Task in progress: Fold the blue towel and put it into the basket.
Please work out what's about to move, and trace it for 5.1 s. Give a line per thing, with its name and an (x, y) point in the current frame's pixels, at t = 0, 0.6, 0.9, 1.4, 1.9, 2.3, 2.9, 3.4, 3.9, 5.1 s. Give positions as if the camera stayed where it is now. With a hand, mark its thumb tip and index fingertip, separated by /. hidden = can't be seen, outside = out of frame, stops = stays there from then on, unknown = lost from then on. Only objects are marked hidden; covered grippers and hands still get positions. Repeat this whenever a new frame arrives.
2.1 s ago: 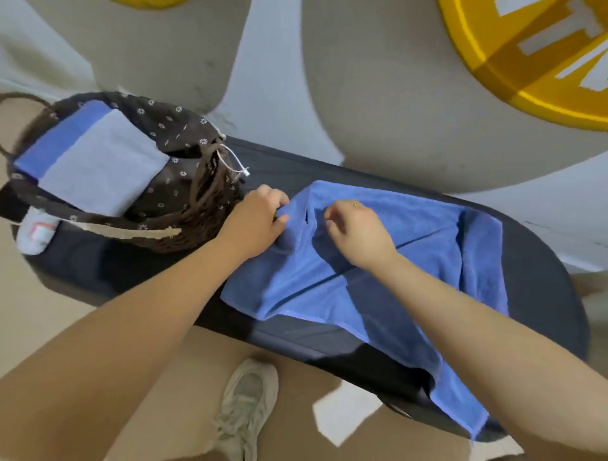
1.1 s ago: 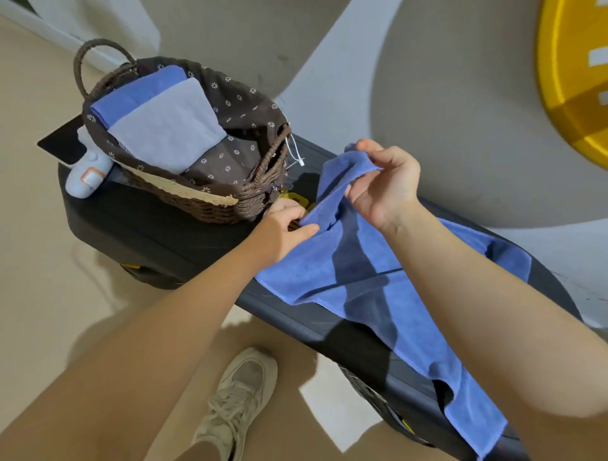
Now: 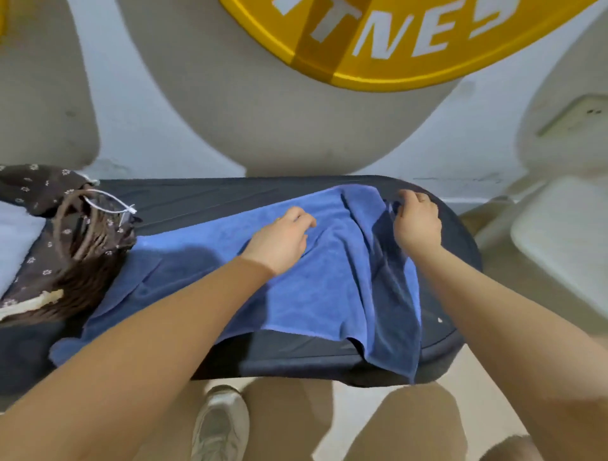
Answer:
blue towel: (280, 285) (292, 279) (289, 280) (300, 263) (298, 253) (315, 282) (319, 302) (269, 294) (242, 336) (365, 293)
left hand: (299, 232)/(310, 223) (327, 192)/(320, 191) (317, 184)/(317, 182) (355, 192)/(356, 161) (423, 283)/(432, 254) (447, 326)/(449, 275) (286, 325)/(276, 283) (137, 320)/(118, 338) (137, 313)/(114, 323) (431, 297)/(424, 314)
right hand: (404, 207)/(402, 196) (421, 199)/(425, 202) (380, 204)/(385, 215) (442, 199)/(458, 180) (437, 313)/(456, 311) (519, 351)/(518, 347) (336, 281)/(324, 277) (190, 246)/(187, 228) (155, 204)/(143, 204) (438, 190)/(431, 183)

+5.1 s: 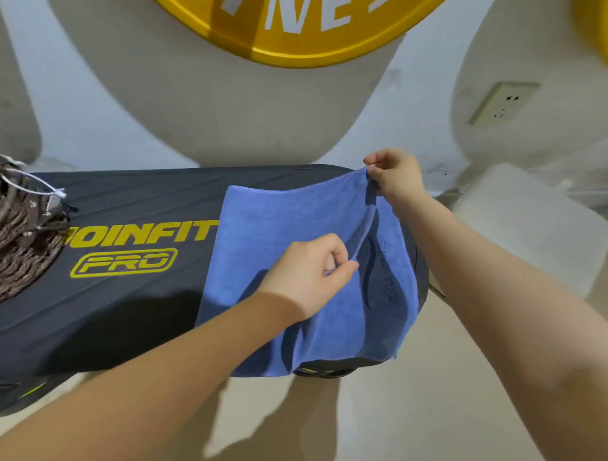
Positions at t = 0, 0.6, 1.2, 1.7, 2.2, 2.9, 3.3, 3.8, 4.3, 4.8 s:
blue towel: (299, 266) (318, 277) (314, 279) (314, 283) (307, 255) (305, 253) (310, 258) stops
left hand: (352, 257)/(341, 270) (314, 200)/(312, 200) (256, 184)/(253, 184) (242, 185)/(234, 188) (273, 199)/(268, 168) (263, 332)/(253, 318) (232, 327)/(236, 321) (229, 339)/(236, 316) (220, 337)/(233, 333) (228, 340)/(239, 327)
right hand: (372, 169)/(365, 162) (399, 197)/(392, 196) (386, 194)/(381, 198) (386, 195)/(392, 197) (344, 200)/(361, 177) (406, 288)/(413, 281) (398, 313)/(406, 329) (410, 313)/(410, 326) (414, 321)/(427, 331) (403, 315)/(416, 332)

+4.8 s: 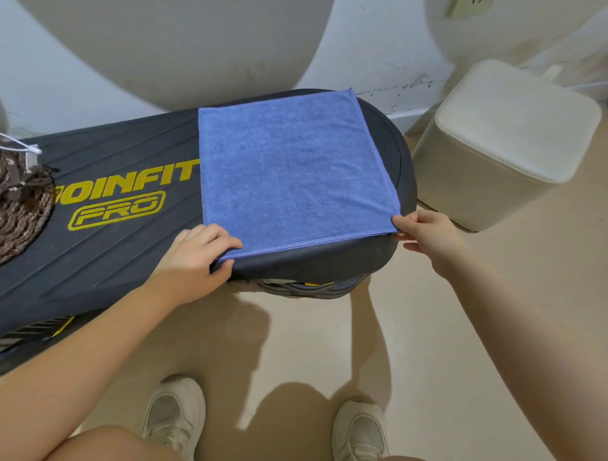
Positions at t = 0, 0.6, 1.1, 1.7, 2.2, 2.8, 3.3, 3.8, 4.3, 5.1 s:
blue towel: (293, 174) (291, 168) (274, 164) (276, 161) (280, 164) (277, 158) (276, 156) (263, 153) (245, 149) (245, 160)
left hand: (227, 258)/(237, 249) (206, 237)/(219, 213) (158, 177)/(181, 173) (181, 127)/(189, 122) (188, 127)/(196, 125) (248, 189)/(230, 171) (290, 182)/(275, 176) (283, 187)/(281, 175) (261, 155)/(270, 139) (235, 161)/(228, 130)
right hand: (392, 216)/(405, 228) (394, 205)/(407, 207) (400, 179)/(389, 174) (356, 106)/(358, 118) (351, 111)/(354, 121) (296, 174)/(301, 144) (356, 166)/(376, 163) (333, 138)/(339, 136) (260, 171)/(270, 166) (289, 178)/(279, 150)

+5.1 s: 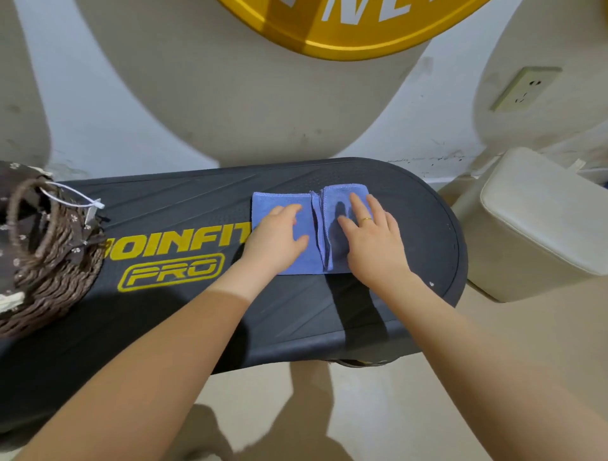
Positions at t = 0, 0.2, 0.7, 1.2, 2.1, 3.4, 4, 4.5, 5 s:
blue towel: (313, 231) (313, 231) (316, 229) (349, 223) (348, 224) outside outside outside outside
left hand: (307, 233)/(299, 200) (258, 231)/(246, 214) (282, 228)/(276, 229) (365, 221)/(359, 214) (355, 258)/(355, 206) outside outside outside outside
right hand: (356, 252)/(346, 222) (337, 252)/(326, 235) (345, 252)/(333, 230) (372, 226)/(360, 231) (358, 250)/(363, 242) outside outside outside outside

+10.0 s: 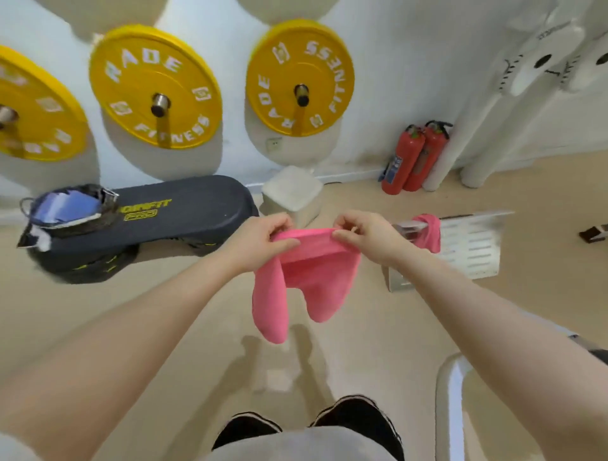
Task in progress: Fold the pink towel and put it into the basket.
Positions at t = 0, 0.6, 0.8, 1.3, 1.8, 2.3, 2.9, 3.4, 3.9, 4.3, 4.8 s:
pink towel: (306, 268) (217, 184) (197, 155) (139, 149) (157, 185) (190, 210) (187, 211) (188, 211) (178, 206) (178, 205) (175, 217)
left hand: (298, 244)/(286, 242) (157, 150)/(147, 147) (146, 141)/(140, 141) (100, 134)/(102, 138) (120, 153)/(121, 164) (163, 182)/(162, 182) (139, 211)/(131, 210) (142, 220)/(137, 223) (127, 211)/(125, 212) (128, 218)/(126, 219) (117, 224)/(113, 226)
right hand: (332, 235)/(335, 238) (229, 162)/(230, 160) (212, 132)/(213, 135) (180, 128)/(172, 128) (189, 157)/(190, 162) (213, 175)/(214, 178) (142, 196)/(143, 199) (146, 211)/(142, 214) (146, 203)/(144, 199) (142, 200)/(139, 196) (132, 188)/(129, 189)

